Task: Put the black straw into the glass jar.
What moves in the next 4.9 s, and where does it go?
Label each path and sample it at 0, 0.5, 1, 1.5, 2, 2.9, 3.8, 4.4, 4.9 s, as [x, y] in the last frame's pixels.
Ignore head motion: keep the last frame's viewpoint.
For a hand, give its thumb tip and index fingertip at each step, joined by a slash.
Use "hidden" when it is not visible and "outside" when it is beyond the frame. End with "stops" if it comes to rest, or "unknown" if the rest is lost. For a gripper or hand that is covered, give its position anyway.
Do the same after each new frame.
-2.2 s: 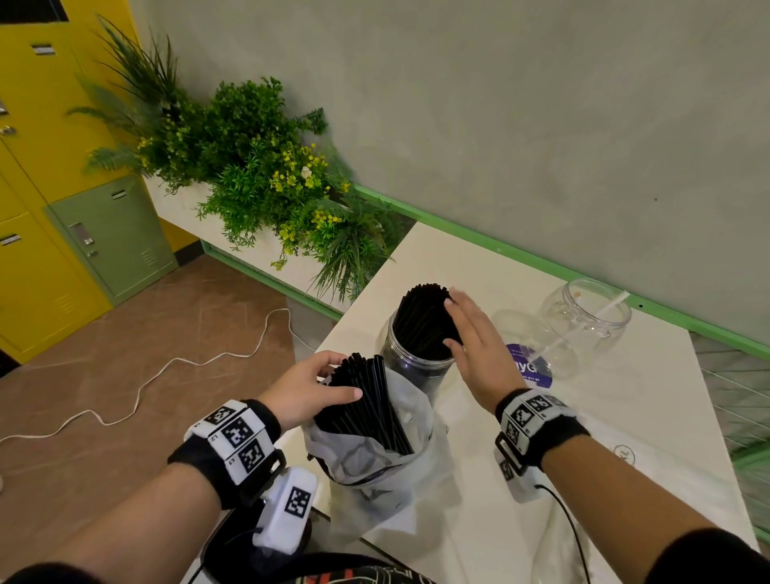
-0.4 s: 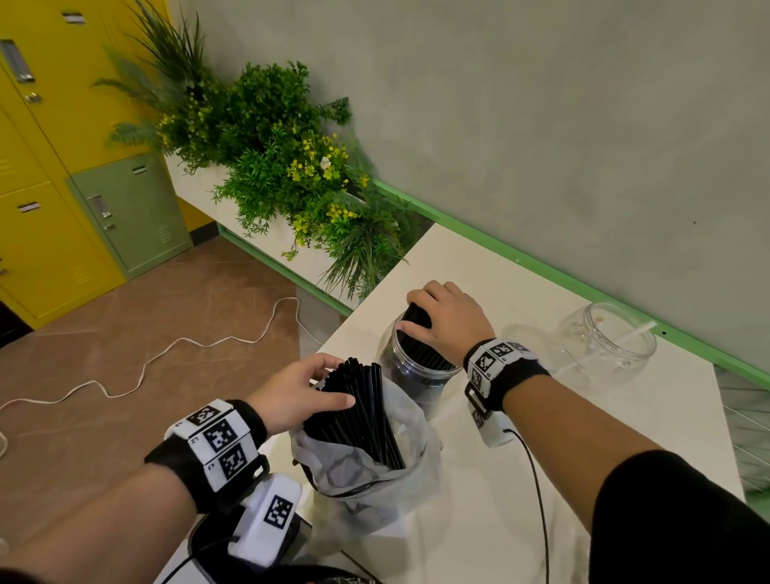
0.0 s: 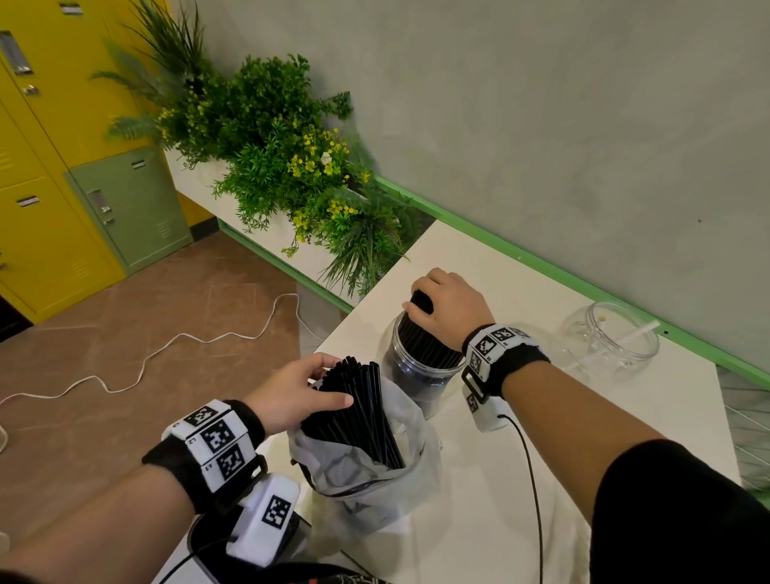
translucent plastic bag: [367, 470] [365, 471] [362, 468] [364, 465] [357, 471] [361, 479] [370, 468] [380, 461] [376, 457]
bundle of black straws: hidden hidden hidden hidden [372, 413] [391, 412] [439, 378] [501, 309] [480, 299]
left hand: [352, 402]/[350, 371] [351, 402]/[350, 370] [350, 400]/[346, 371] [352, 401]/[349, 371] [356, 401]/[352, 365] [370, 407]/[376, 383] [371, 389]/[375, 364] [373, 390]/[374, 363] [361, 389]/[367, 363]
right hand: [406, 302]/[414, 292] [418, 289]/[422, 285] [450, 330]/[457, 283] [403, 294]/[417, 286] [388, 384]/[394, 370] [370, 428]/[385, 408] [437, 335]/[476, 281] [529, 259]/[605, 220] [511, 266]/[563, 220]

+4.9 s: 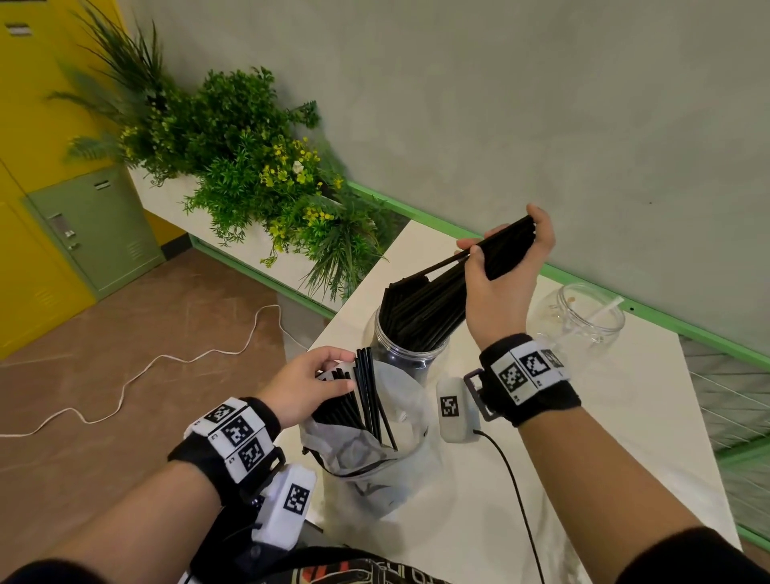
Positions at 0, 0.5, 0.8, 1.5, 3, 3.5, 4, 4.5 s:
bundle of black straws: [457, 287] [441, 285] [414, 306] hidden hidden hidden hidden hidden
right hand: [483, 253]/[525, 208] [453, 260]/[480, 211] [400, 296]/[410, 266] [426, 315]/[420, 293] [408, 331]/[404, 307] [393, 317]/[386, 298] [391, 318]/[400, 266] [396, 294]/[423, 272]

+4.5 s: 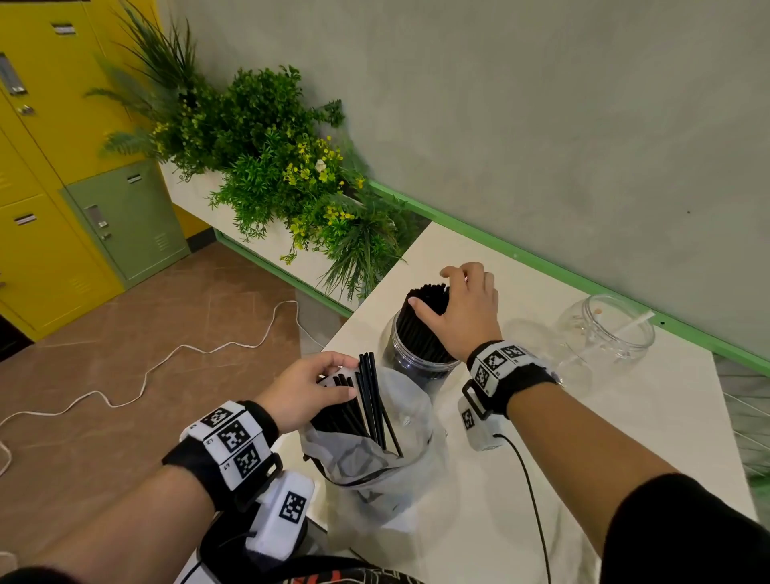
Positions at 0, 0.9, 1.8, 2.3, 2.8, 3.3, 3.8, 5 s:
translucent plastic bag: [373, 455] [373, 457] [376, 460] [367, 471] [372, 472] [373, 474] [377, 458] [379, 440]
bundle of black straws: hidden hidden hidden [383, 400] [381, 408] [399, 412] [446, 382] [497, 277]
bundle of black straws: hidden hidden hidden hidden hidden [359, 407] [356, 402] [352, 391]
left hand: [355, 390]/[359, 366] [352, 392]/[356, 367] [358, 394]/[362, 368] [375, 402]/[381, 373] [364, 405]/[382, 357] [373, 425]/[388, 378] [357, 400]/[373, 378] [347, 386]/[359, 363]
right hand: [413, 299]/[442, 277] [400, 298]/[415, 280] [427, 327]/[448, 284] [364, 435]/[375, 380] [353, 438]/[369, 395] [363, 436]/[375, 410] [446, 331]/[463, 307] [545, 231]/[594, 203]

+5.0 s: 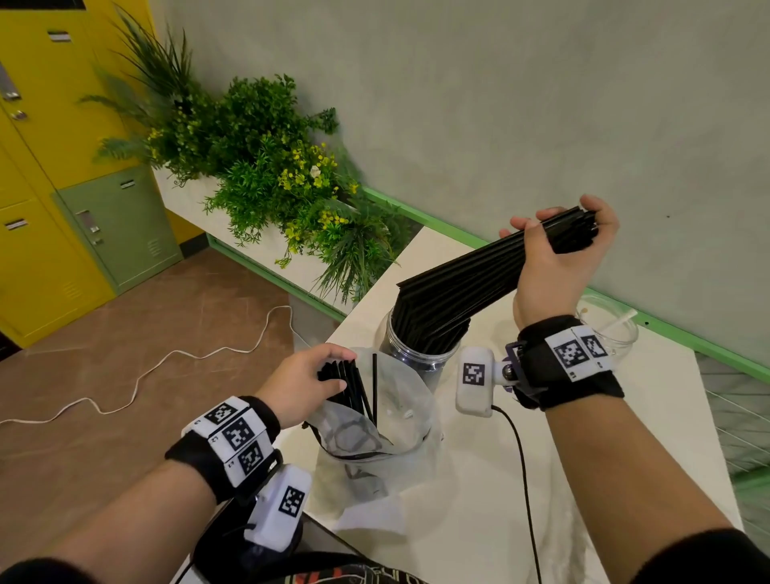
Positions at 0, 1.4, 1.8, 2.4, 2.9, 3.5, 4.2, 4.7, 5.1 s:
translucent plastic bag: [375, 434] [375, 442] [375, 443] [373, 437] [374, 434] [371, 433] [370, 431] [360, 431] [362, 421]
bundle of black straws: [487, 275] [469, 289] [439, 302] hidden hidden hidden hidden hidden hidden
bundle of black straws: [349, 387] [350, 395] [352, 393] [349, 390] [349, 387] [345, 387] [344, 384] [333, 385] [337, 378]
right hand: [531, 230]/[575, 204] [491, 251]/[516, 216] [426, 284]/[440, 261] [447, 307]/[437, 287] [458, 300]/[454, 285] [457, 319]/[450, 310] [412, 321]/[405, 298] [404, 322]/[421, 271] [403, 305]/[426, 274]

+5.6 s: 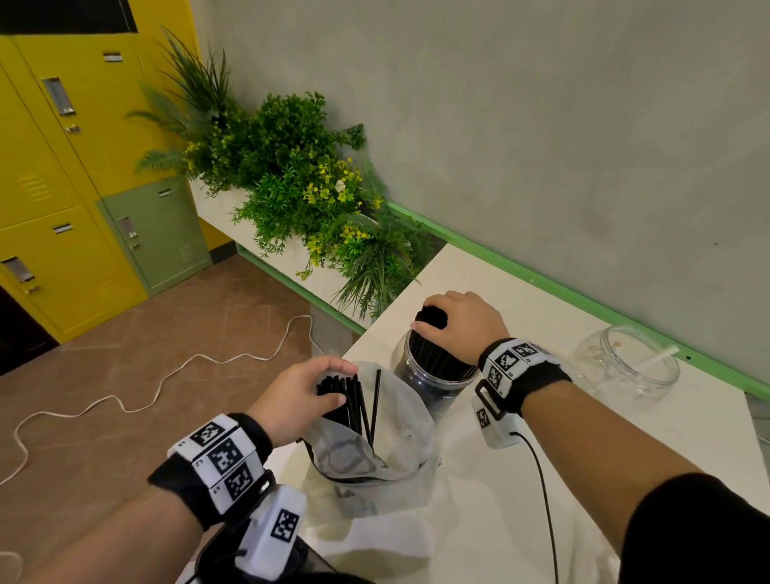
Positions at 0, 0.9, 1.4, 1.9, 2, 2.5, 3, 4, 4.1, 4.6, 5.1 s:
translucent plastic bag: [373, 450] [359, 476] [367, 480] [380, 467] [380, 462] [393, 472] [399, 501] [416, 482] stops
bundle of black straws: [346, 403] [364, 416] [392, 419] [411, 429] [420, 436] [446, 455] [471, 474] [488, 318] [481, 322] hidden hidden
left hand: [342, 398]/[357, 373] [331, 445]/[368, 368] [357, 426]/[368, 362] [364, 421]/[389, 382] [356, 419]/[384, 381] [385, 448]/[407, 418] [367, 546]/[381, 514] [407, 391]/[420, 352] [408, 386]/[420, 358] [414, 352]/[412, 337] [423, 339]/[447, 319]
right hand: [415, 320]/[425, 307] [356, 459]/[389, 402] [358, 452]/[382, 400] [391, 422]/[400, 414] [410, 409]/[415, 407] [421, 456]/[425, 454] [444, 479]/[447, 470] [453, 334]/[457, 328] [443, 337]/[456, 331] [471, 320]/[479, 286] [460, 350]/[455, 319]

